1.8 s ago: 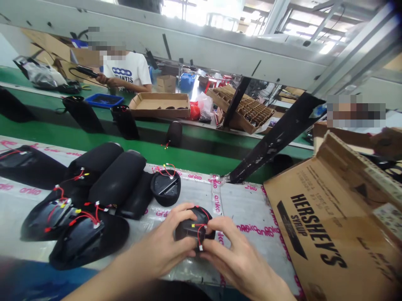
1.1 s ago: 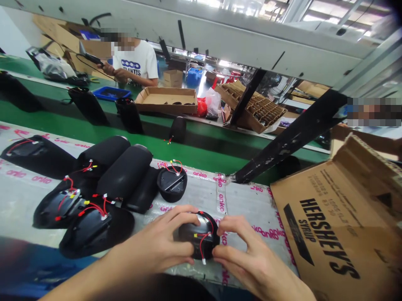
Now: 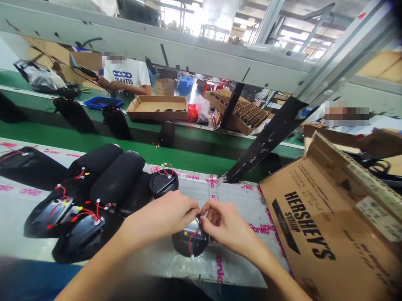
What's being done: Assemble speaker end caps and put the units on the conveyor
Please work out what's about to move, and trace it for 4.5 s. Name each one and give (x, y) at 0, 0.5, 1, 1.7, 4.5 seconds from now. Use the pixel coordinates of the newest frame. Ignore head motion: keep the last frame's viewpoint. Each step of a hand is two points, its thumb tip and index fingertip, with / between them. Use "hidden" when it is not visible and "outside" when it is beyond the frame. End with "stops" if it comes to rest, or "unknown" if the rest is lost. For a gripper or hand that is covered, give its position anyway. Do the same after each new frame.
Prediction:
black cylindrical speaker body with wires: (190, 236) (192, 235) (190, 234) (193, 236) (206, 231)
left hand: (195, 210)/(191, 225) (189, 209)/(191, 206) (189, 261)/(188, 211) (181, 217)/(182, 224) (206, 262)/(201, 207)
right hand: (201, 220)/(200, 220) (202, 218)/(207, 222) (196, 216)/(197, 223) (208, 223)/(199, 224) (293, 268)/(303, 294)

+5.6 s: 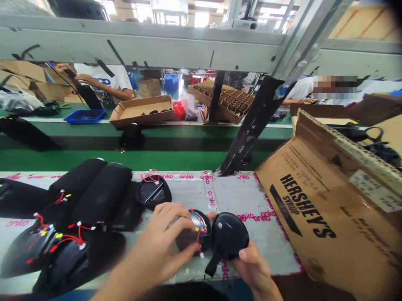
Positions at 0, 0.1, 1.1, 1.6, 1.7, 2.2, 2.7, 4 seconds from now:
black end cap with strap: (230, 235) (230, 235) (229, 219) (230, 217) (229, 214) (226, 220) (218, 239) (222, 227)
left hand: (192, 236)/(196, 233) (197, 234)/(199, 233) (203, 225)/(209, 228) (203, 224)/(210, 228) (203, 225)/(210, 229) (203, 226)/(209, 230) (201, 231)/(207, 233) (189, 234)/(203, 231)
right hand: (239, 252)/(220, 221) (238, 252)/(220, 220) (232, 233)/(224, 206) (234, 235)/(218, 210) (234, 232)/(218, 208) (234, 239)/(216, 212) (216, 274)/(208, 208) (219, 241)/(208, 205)

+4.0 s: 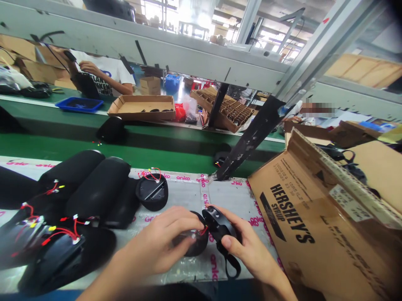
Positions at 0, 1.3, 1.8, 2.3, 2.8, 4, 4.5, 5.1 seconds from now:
black end cap with strap: (221, 228) (220, 234) (219, 234) (220, 234) (219, 233) (215, 241) (202, 241) (194, 230)
left hand: (190, 233)/(205, 231) (205, 231)/(208, 238) (203, 233)/(202, 237) (201, 228)/(206, 233) (198, 230)/(206, 233) (198, 226)/(200, 231) (193, 234)/(199, 226) (185, 219)/(197, 211)
right hand: (219, 240)/(207, 207) (214, 253)/(211, 210) (220, 265)/(212, 211) (225, 265)/(211, 211) (222, 258)/(212, 210) (217, 276)/(210, 213) (194, 286)/(203, 216) (202, 244)/(207, 212)

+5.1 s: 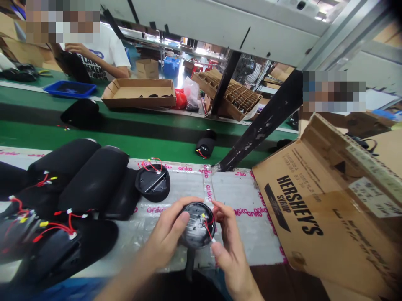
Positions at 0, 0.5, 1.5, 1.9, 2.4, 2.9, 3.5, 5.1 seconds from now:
black cylindrical speaker body with wires: (197, 227) (198, 225) (196, 226) (197, 227) (195, 229) (196, 229) (197, 229) (148, 119)
black end cap with strap: (199, 224) (202, 219) (199, 221) (201, 225) (198, 228) (199, 227) (200, 226) (146, 105)
left hand: (188, 213)/(201, 203) (185, 212)/(198, 202) (181, 256)/(184, 206) (186, 247)/(188, 208) (181, 229)/(184, 210) (182, 215)/(199, 205) (184, 217)/(200, 206) unknown
right hand: (208, 238)/(211, 204) (215, 223)/(212, 207) (212, 222)/(207, 214) (214, 219)/(209, 212) (210, 223)/(204, 216) (204, 253)/(209, 213) (207, 242)/(211, 215) (156, 124)/(159, 119)

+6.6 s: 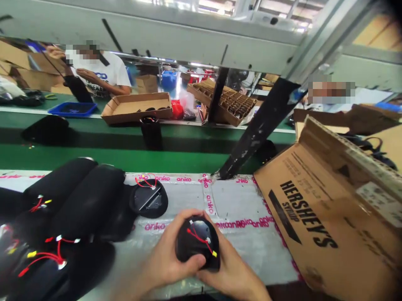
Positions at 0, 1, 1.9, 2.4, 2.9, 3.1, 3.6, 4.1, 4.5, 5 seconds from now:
left hand: (207, 264)/(203, 216) (210, 228)/(216, 228) (192, 224)/(201, 220) (189, 222)/(194, 226) (201, 222)/(204, 219) (190, 274)/(188, 215) (195, 253)/(190, 217) (178, 264)/(178, 259) (187, 265)/(191, 267) (181, 256)/(188, 255)
right hand: (199, 272)/(201, 216) (204, 269)/(211, 230) (203, 219)/(200, 222) (215, 234)/(212, 243) (213, 230)/(208, 239) (215, 261)/(208, 217) (201, 255)/(205, 219) (222, 262)/(234, 228) (217, 262)/(210, 266) (220, 262)/(204, 268)

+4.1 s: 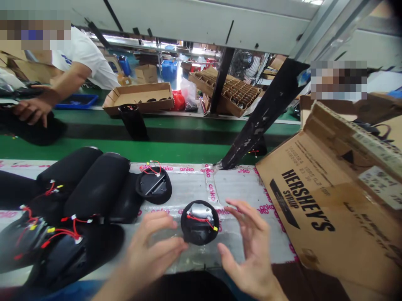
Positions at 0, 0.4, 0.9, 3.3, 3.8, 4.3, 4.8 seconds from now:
black end cap with strap: hidden hidden hidden hidden (228, 220) (234, 228) (233, 234)
left hand: (182, 241)/(183, 236) (191, 241)/(195, 243) (185, 233)/(192, 232) (205, 260)/(206, 209) (197, 222)/(199, 225) (206, 216)/(206, 222) (210, 219)/(214, 223)
right hand: (224, 239)/(235, 209) (219, 239)/(212, 243) (221, 240)/(207, 245) unknown

